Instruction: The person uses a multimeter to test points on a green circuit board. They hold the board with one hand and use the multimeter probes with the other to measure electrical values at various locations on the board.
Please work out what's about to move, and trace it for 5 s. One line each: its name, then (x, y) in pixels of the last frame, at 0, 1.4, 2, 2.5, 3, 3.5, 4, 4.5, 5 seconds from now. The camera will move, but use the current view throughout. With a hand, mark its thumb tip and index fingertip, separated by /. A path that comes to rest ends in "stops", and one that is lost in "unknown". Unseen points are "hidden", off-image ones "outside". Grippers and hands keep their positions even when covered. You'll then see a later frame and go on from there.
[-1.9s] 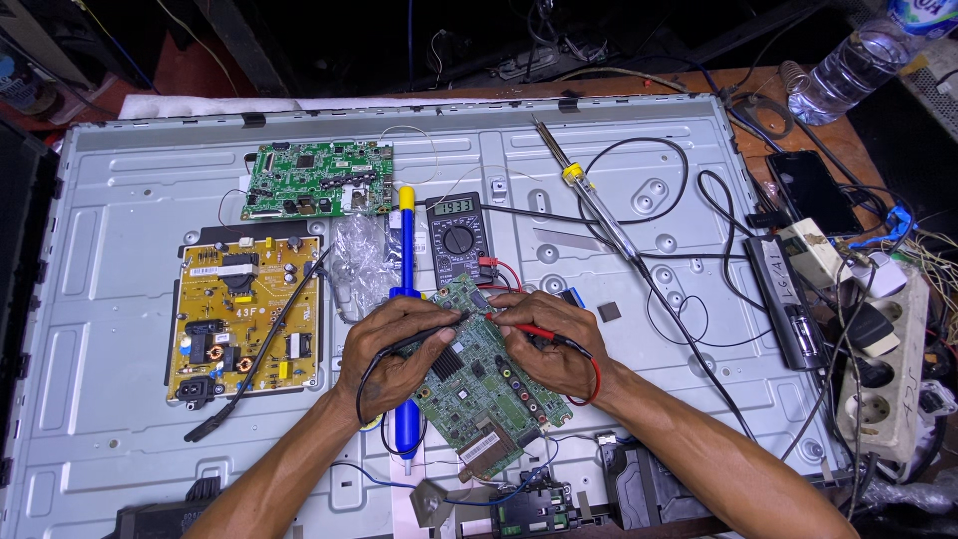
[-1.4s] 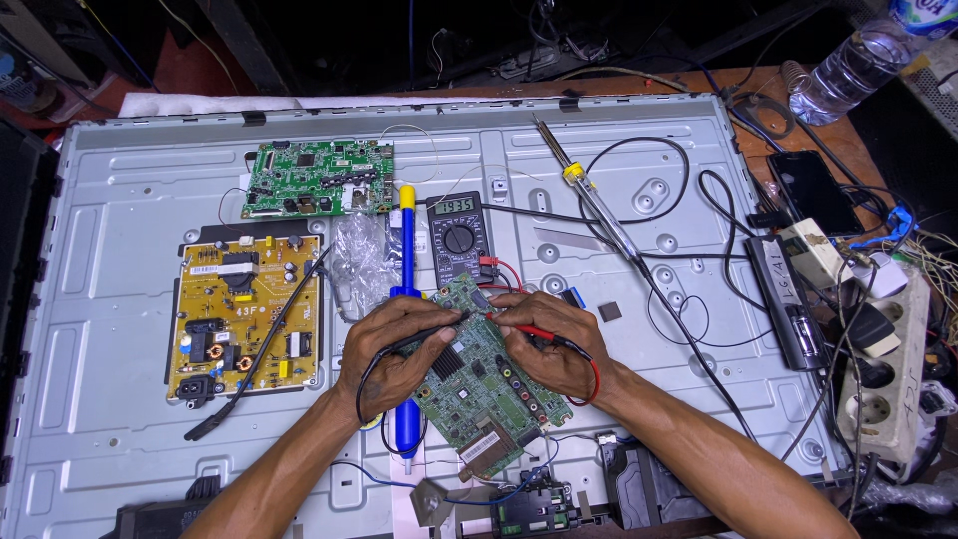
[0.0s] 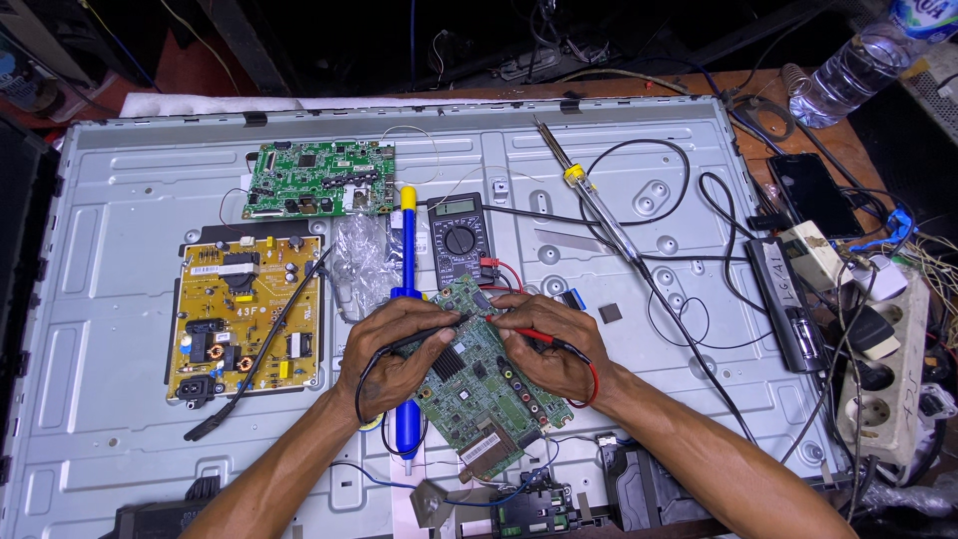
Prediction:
right hand: (505, 323)/(496, 328) (493, 323)/(481, 319) stops

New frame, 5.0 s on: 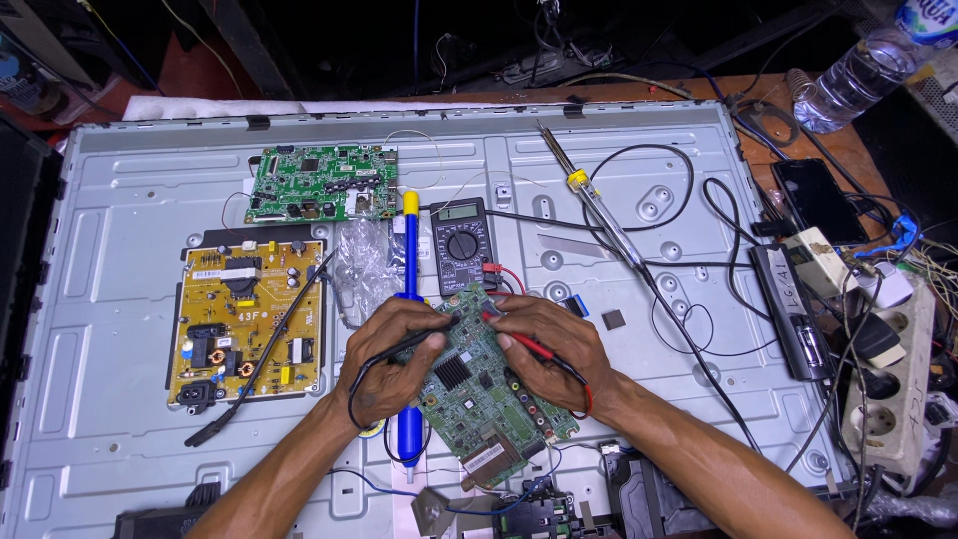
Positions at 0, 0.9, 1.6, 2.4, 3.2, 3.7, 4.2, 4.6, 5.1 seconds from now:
left hand: (439, 332)/(446, 320) (435, 326)/(444, 311) (436, 322)/(445, 312) (436, 322)/(447, 312) (432, 324)/(444, 299) (424, 327)/(437, 314) (430, 332)/(442, 323) stops
right hand: (501, 331)/(487, 325) (497, 330)/(485, 317) (495, 327)/(481, 315) (497, 328)/(483, 315) (513, 321)/(498, 309) (507, 329)/(492, 322) stops

